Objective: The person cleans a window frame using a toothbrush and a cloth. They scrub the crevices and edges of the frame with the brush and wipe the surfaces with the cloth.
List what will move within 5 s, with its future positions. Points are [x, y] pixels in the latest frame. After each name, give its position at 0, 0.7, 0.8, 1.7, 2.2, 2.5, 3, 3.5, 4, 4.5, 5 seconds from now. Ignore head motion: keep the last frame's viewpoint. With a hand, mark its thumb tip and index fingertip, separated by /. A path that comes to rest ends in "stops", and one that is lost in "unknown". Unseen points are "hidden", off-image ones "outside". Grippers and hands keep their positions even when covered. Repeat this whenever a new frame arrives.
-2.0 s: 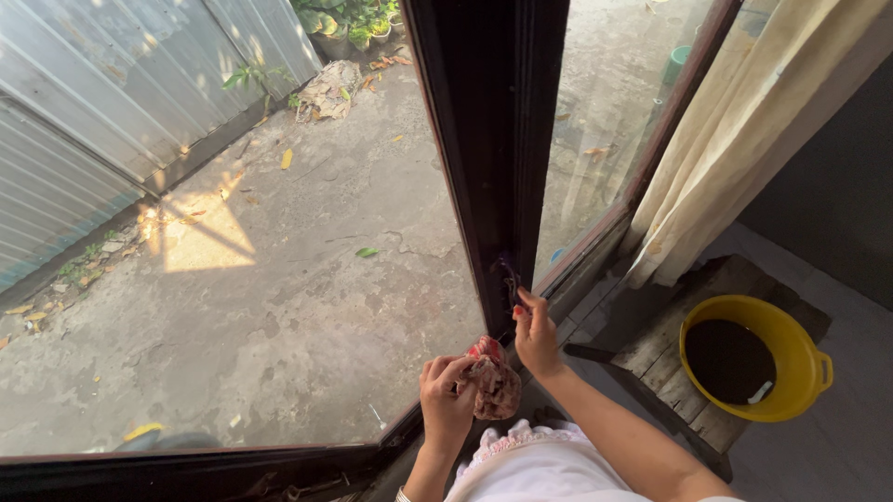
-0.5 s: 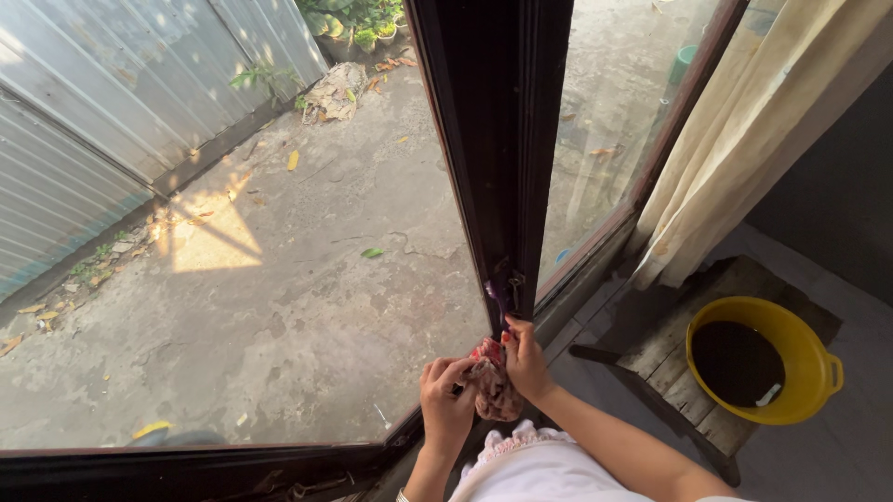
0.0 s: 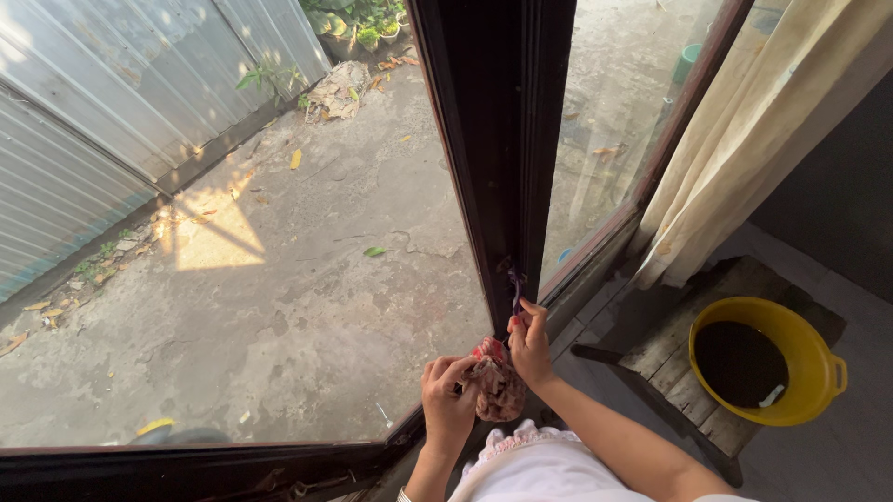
purple toothbrush: [518, 304] [517, 306] [518, 301] [534, 317] [533, 314] [536, 312] [536, 319] [514, 317] [520, 316] [523, 320] [513, 319]
right hand: [514, 321]/[519, 304] [519, 322]/[522, 304] [518, 317]/[520, 299] [539, 333]/[540, 318] [539, 331]/[540, 316] [541, 329]/[541, 314] [538, 345]/[541, 324] [521, 349]/[520, 317] [530, 351]/[524, 313] [538, 354]/[526, 320] [522, 353]/[520, 319]

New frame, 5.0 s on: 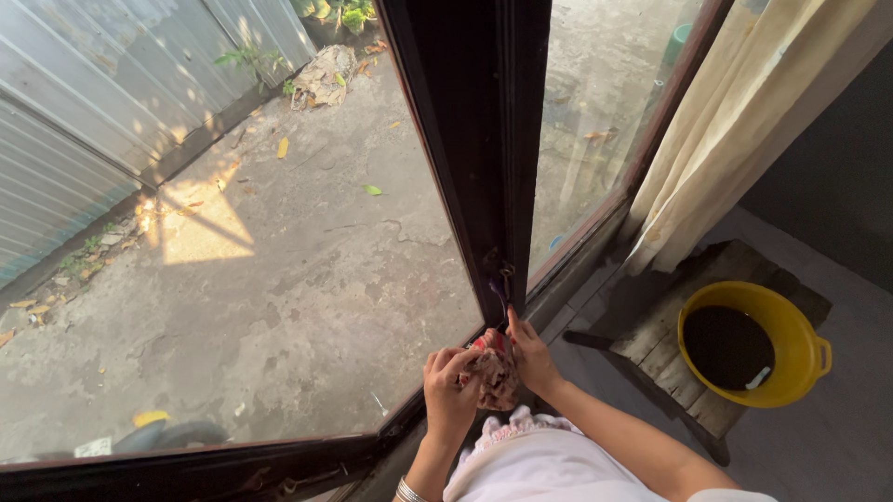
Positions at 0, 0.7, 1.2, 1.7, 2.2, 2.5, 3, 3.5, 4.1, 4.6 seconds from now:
purple toothbrush: [507, 307] [511, 306] [485, 349] [488, 352] [462, 346] stops
brown and red cloth: [494, 371] [490, 366] [498, 336] [497, 359] [486, 288] [495, 304] [489, 280] [496, 290] [486, 290] [499, 316]
left hand: [477, 373]/[479, 353] [465, 363]/[464, 345] [480, 341]/[477, 323] [484, 337]/[490, 329] [457, 340]/[464, 330] [458, 341]/[467, 334] [455, 344]/[465, 339] [452, 343]/[460, 335] [458, 343]/[467, 335] [460, 344]/[468, 337]
right hand: [515, 340]/[513, 306] [522, 339]/[518, 304] [498, 365]/[483, 345] [510, 326]/[511, 322] [486, 293]/[486, 269] [503, 304]/[497, 288] [482, 288]/[497, 256] [505, 294]/[506, 289] [496, 291]/[499, 271] [501, 315]/[495, 307]

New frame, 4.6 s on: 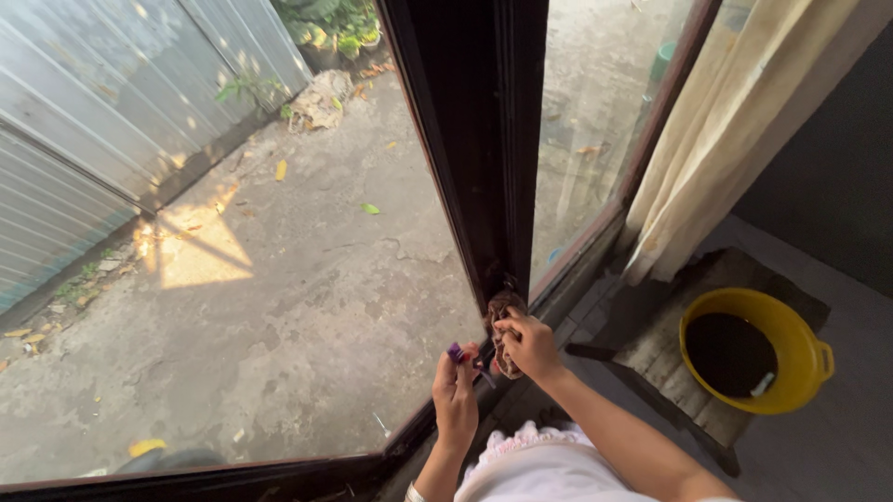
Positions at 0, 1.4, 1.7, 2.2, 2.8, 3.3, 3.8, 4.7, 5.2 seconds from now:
purple toothbrush: [467, 363] [462, 363] [462, 365] [462, 366] [475, 371] [480, 369] [477, 379] [473, 372] [476, 370]
brown and red cloth: [504, 328] [486, 293] [500, 306] [483, 318] [485, 388] [488, 386] [494, 371] [485, 341] [485, 337]
left hand: [464, 357]/[473, 350] [457, 359]/[465, 352] [456, 359]/[466, 353] [458, 360]/[467, 353] [483, 371]/[489, 362] [486, 371]/[483, 364] [473, 367]/[481, 362] [477, 365]/[480, 364] [481, 364]/[482, 360]
right hand: [505, 327]/[499, 318] [483, 304]/[475, 282] [494, 317]/[485, 307] [475, 307]/[462, 299] [482, 395]/[472, 359] [488, 391]/[494, 372] [512, 365]/[509, 361] [485, 332]/[499, 293] [485, 329]/[496, 290]

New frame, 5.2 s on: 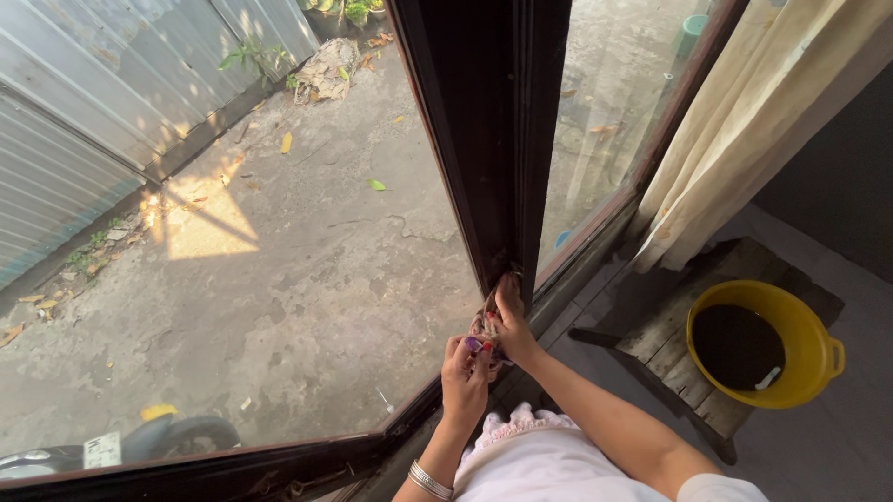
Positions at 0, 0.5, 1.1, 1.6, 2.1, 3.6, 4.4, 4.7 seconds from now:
purple toothbrush: [483, 353] [483, 352] [478, 350] [479, 347] [491, 348] [547, 334] [490, 351] [502, 358]
brown and red cloth: [491, 321] [492, 313] [492, 302] [488, 313] [497, 316] [512, 354] [506, 344] [517, 342]
left hand: [487, 346]/[488, 343] [483, 347]/[483, 345] [478, 344]/[481, 340] [477, 343]/[478, 339] [491, 343]/[493, 340] [523, 382]/[512, 343] [502, 357]/[506, 362] [511, 372]/[514, 369]
right hand: [490, 313]/[502, 274] [489, 317]/[492, 293] [490, 319]/[495, 301] [491, 322]/[493, 307] [503, 316]/[501, 301] [534, 354]/[529, 342] [546, 330]/[536, 314] [536, 333]/[529, 321]

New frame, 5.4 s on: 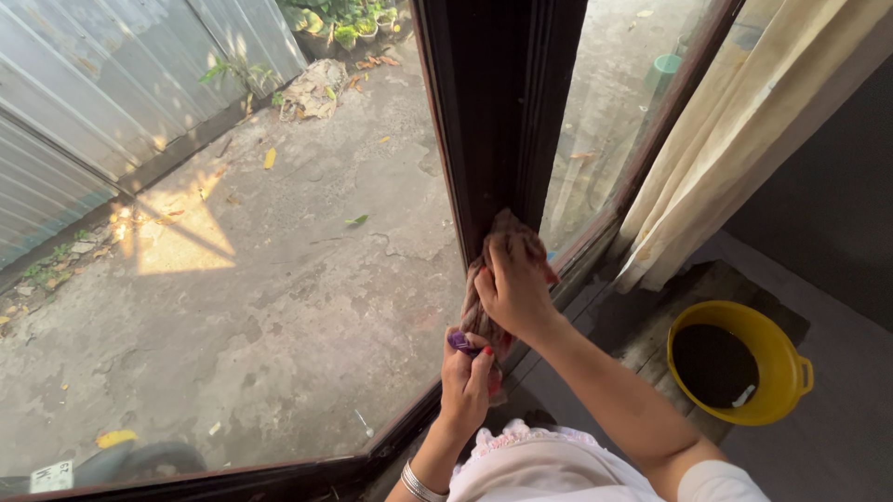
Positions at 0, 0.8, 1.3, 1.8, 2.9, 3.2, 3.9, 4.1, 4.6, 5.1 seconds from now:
purple toothbrush: [472, 351] [466, 359] [466, 357] [470, 348] [479, 355] [490, 352] [533, 326] [563, 325] [579, 314] [580, 241]
brown and red cloth: [495, 286] [486, 344] [488, 339] [474, 356] [469, 352] [469, 349] [508, 373] [497, 366] [520, 335] [522, 272]
left hand: [484, 351]/[488, 357] [479, 359]/[484, 360] [476, 353]/[487, 361] [480, 347]/[489, 346] [493, 363]/[489, 339] [502, 365]/[493, 336] [496, 369]/[495, 362] [482, 363]/[476, 361] [513, 371]/[502, 330] [508, 360]/[498, 334]
right hand: [487, 269]/[492, 231] [502, 324]/[510, 325] [505, 332]/[513, 311] [498, 378]/[491, 368] [494, 395]/[495, 351] [486, 393]/[495, 364] [524, 347]/[521, 345] [537, 339]/[549, 340] [535, 326]/[556, 326] [524, 241]/[557, 243]

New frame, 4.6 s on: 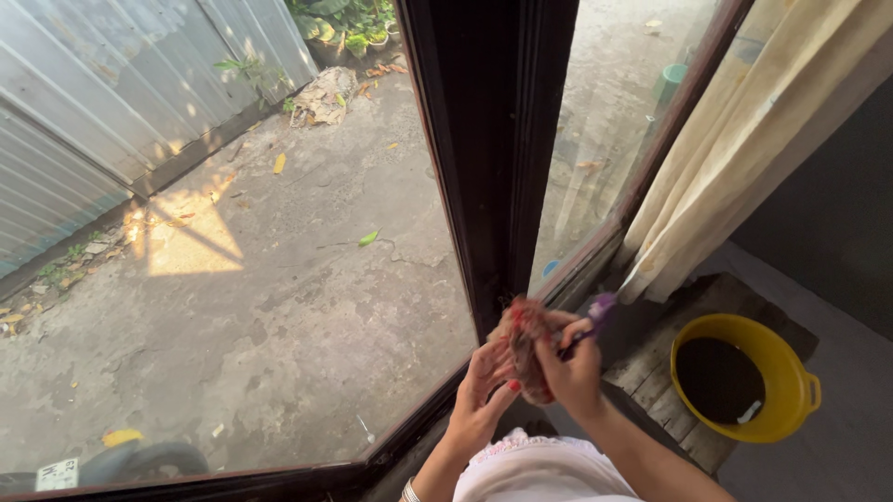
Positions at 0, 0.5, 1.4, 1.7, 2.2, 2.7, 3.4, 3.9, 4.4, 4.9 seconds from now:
purple toothbrush: [585, 329] [586, 256] [544, 185] [550, 182] [544, 237] [557, 169] [567, 299] [598, 312] [601, 314] [561, 309]
brown and red cloth: [525, 349] [528, 285] [500, 268] [502, 267] [508, 296] [509, 252] [515, 356] [505, 321] [493, 281] [485, 338]
left hand: [516, 385]/[506, 343] [511, 373]/[503, 346] [508, 378]/[504, 358] [509, 376]/[504, 355] [510, 376]/[505, 355] [509, 377]/[506, 356] [502, 359]/[501, 351] [496, 320]/[488, 301] [508, 262]/[500, 238] [497, 328]/[500, 308]
right hand: [539, 339]/[561, 341] [530, 253]/[563, 256] [500, 198]/[548, 168] [510, 197]/[539, 161] [519, 239]/[534, 224] [535, 172]/[550, 150] [529, 323]/[555, 324] [568, 325]/[586, 324] [585, 331]/[588, 325] [568, 335]/[565, 314]

